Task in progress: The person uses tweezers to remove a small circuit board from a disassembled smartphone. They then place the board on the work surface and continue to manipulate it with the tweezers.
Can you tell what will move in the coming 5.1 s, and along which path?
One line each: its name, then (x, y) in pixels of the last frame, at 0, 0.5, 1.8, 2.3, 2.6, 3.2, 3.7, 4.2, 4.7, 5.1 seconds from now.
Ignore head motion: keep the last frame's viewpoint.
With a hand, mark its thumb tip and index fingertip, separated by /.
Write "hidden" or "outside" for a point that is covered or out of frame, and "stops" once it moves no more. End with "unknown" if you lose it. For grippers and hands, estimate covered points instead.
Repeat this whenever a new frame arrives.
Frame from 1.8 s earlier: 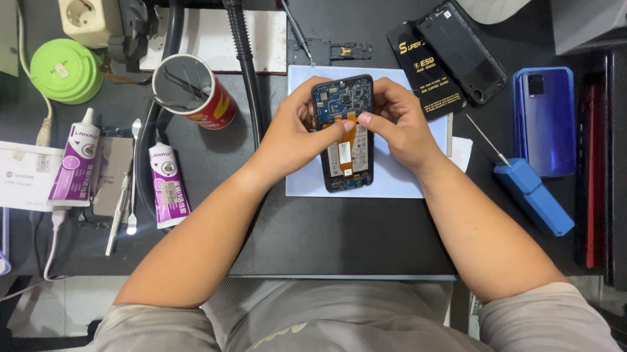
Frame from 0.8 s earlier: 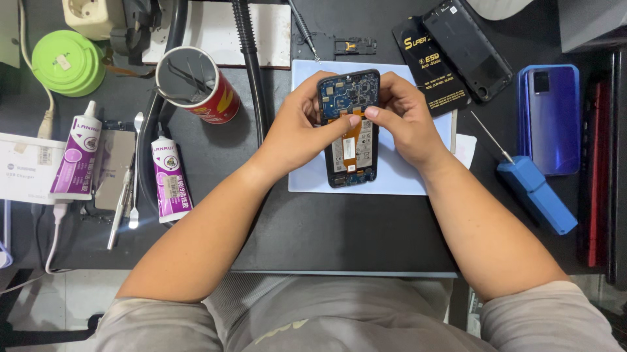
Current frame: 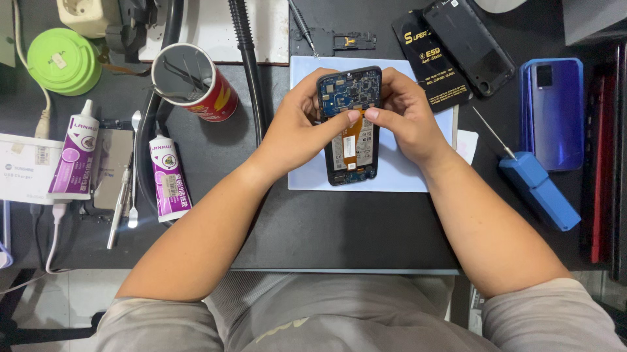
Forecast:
opened smartphone with exposed battery: (351, 126) (350, 127) (346, 131) (341, 131) (338, 128) (335, 92) (338, 91) (336, 96) (343, 90) (348, 96)
small blue circuit board: (353, 175) (352, 176) (350, 178) (348, 178) (348, 175) (379, 123) hidden hidden hidden hidden
left hand: (356, 119)/(352, 92) (355, 121)/(352, 92) (351, 118)/(347, 92) (345, 114)/(340, 91) (340, 109)/(334, 89) (317, 81)/(298, 67) (328, 89)/(310, 71) (328, 86)/(322, 69) (322, 91)/(307, 33) (345, 122)/(329, 41)
right hand: (369, 114)/(367, 96) (369, 110)/(368, 97) (366, 108)/(362, 100) (360, 107)/(360, 104) (356, 108)/(351, 88) (339, 138)/(351, 69) (344, 128)/(357, 66) (342, 131)/(356, 70) (350, 132)/(362, 67) (355, 140)/(357, 74)

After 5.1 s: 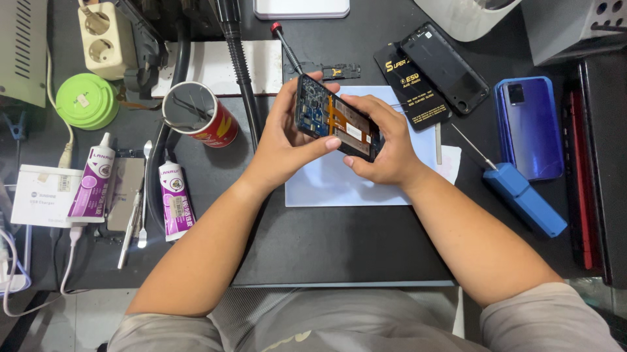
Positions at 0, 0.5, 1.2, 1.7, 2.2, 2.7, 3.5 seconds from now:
left hand: (336, 143)/(318, 73) (343, 154)/(328, 84) (349, 159)/(335, 84) (334, 129)/(325, 82) (333, 127)/(326, 86) stops
right hand: (347, 159)/(345, 100) (350, 162)/(345, 103) (335, 153)/(353, 96) (344, 144)/(353, 97) stops

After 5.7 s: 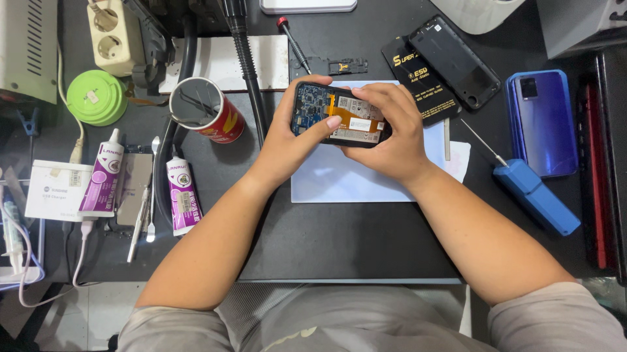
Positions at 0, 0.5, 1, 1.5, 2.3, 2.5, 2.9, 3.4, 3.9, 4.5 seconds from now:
opened smartphone with exposed battery: (343, 116) (344, 116) (344, 116) (343, 117) (339, 119) (343, 112) (345, 110) (344, 112) (361, 111) (362, 117)
left hand: (336, 122)/(329, 83) (338, 121)/(331, 83) (338, 121)/(331, 84) (335, 121)/(330, 83) (318, 96)/(324, 87) (314, 97)/(321, 80) (329, 116)/(323, 83) (328, 107)/(325, 90) (333, 109)/(329, 90) (338, 112)/(331, 89)
right hand: (344, 142)/(354, 92) (347, 142)/(356, 93) (346, 143)/(357, 93) (347, 142)/(356, 94) (340, 149)/(351, 95) (341, 144)/(356, 91) (343, 136)/(361, 88) (345, 140)/(363, 85) (395, 130)/(414, 73) (412, 113)/(401, 95)

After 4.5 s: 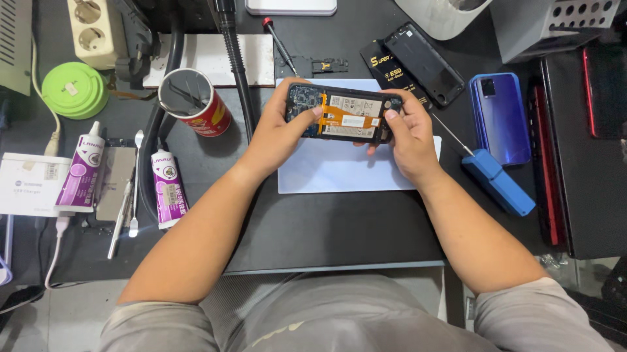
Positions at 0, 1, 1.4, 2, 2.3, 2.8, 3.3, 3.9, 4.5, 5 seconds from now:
opened smartphone with exposed battery: (343, 113) (325, 130) (321, 133) (321, 133) (324, 134) (322, 134) (319, 131) stops
small blue circuit board: (388, 117) (366, 130) (365, 131) (362, 131) (365, 132) (364, 124) stops
left hand: (321, 109)/(315, 87) (358, 135)/(354, 126) (349, 145)/(352, 128) (351, 136)/(347, 127) (346, 164)/(360, 113) (342, 157)/(354, 119) (344, 157)/(348, 115) (343, 157)/(348, 116) stops
right hand: (388, 110)/(378, 94) (375, 120)/(355, 108) (372, 120)/(352, 111) (372, 120)/(350, 111) (375, 117)/(354, 109) (383, 110)/(377, 117) (375, 116)/(371, 117) (369, 122)/(370, 124) (374, 123)/(378, 118) (379, 120)/(382, 116)

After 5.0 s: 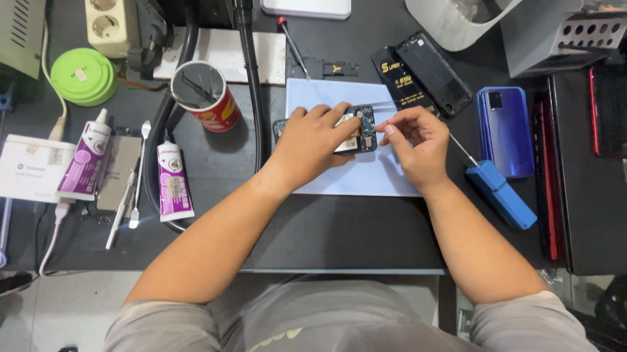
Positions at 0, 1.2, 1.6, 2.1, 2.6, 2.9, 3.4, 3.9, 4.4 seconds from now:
opened smartphone with exposed battery: (325, 134) (327, 139) (329, 141) (330, 141) (324, 130) (324, 131) (325, 133) (325, 134) (335, 150)
small blue circuit board: (368, 127) (369, 135) (372, 137) (373, 133) (367, 119) (369, 118) (371, 119) (375, 119) (401, 105)
left hand: (347, 162)/(356, 124) (348, 168)/(359, 129) (349, 170)/(362, 133) (353, 169)/(362, 129) (345, 154)/(357, 119) (344, 153)/(357, 121) (345, 155)/(360, 121) (345, 155)/(358, 125) (358, 180)/(369, 139)
right hand: (388, 126)/(391, 122) (403, 135)/(410, 115) (407, 117)/(410, 103) (388, 123)/(394, 98) (370, 129)/(377, 123) (371, 128)/(377, 124) (374, 128)/(380, 127) (381, 125)/(385, 126) (404, 108)/(408, 109)

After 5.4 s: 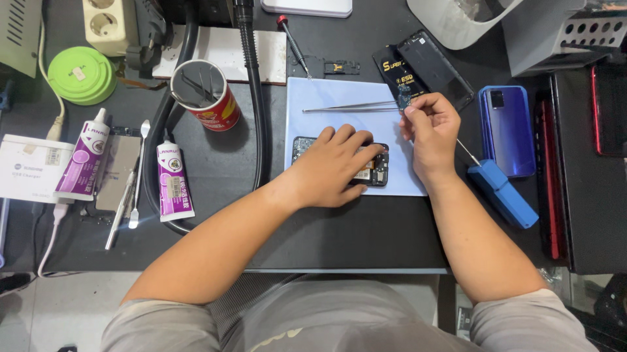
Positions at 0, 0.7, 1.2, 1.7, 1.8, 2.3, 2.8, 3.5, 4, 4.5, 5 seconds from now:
opened smartphone with exposed battery: (340, 161) (340, 161) (340, 161) (340, 161) (340, 161) (340, 161) (340, 161) (339, 165) (336, 154) (332, 138) (331, 141)
small blue circuit board: (404, 100) (387, 102) (365, 121) (345, 111) (341, 108) (341, 109) (348, 120) (403, 104) (398, 101) (389, 114) (377, 124)
left hand: (360, 191)/(380, 149) (359, 191)/(379, 147) (362, 143)/(357, 111) (345, 119)/(342, 105) (342, 115)/(338, 102) (343, 119)/(338, 101) (345, 126)/(340, 104) (346, 191)/(364, 135) (347, 177)/(352, 129) (345, 157)/(347, 113) (344, 161)/(349, 114)
right hand: (408, 102)/(412, 103) (389, 108)/(396, 105) (377, 124)/(377, 118) (381, 118)/(386, 101) (379, 119)/(383, 98) (374, 122)/(373, 105) (370, 129)/(374, 107) (396, 112)/(401, 95) (392, 112)/(408, 92) (388, 121)/(393, 100) (380, 128)/(378, 114)

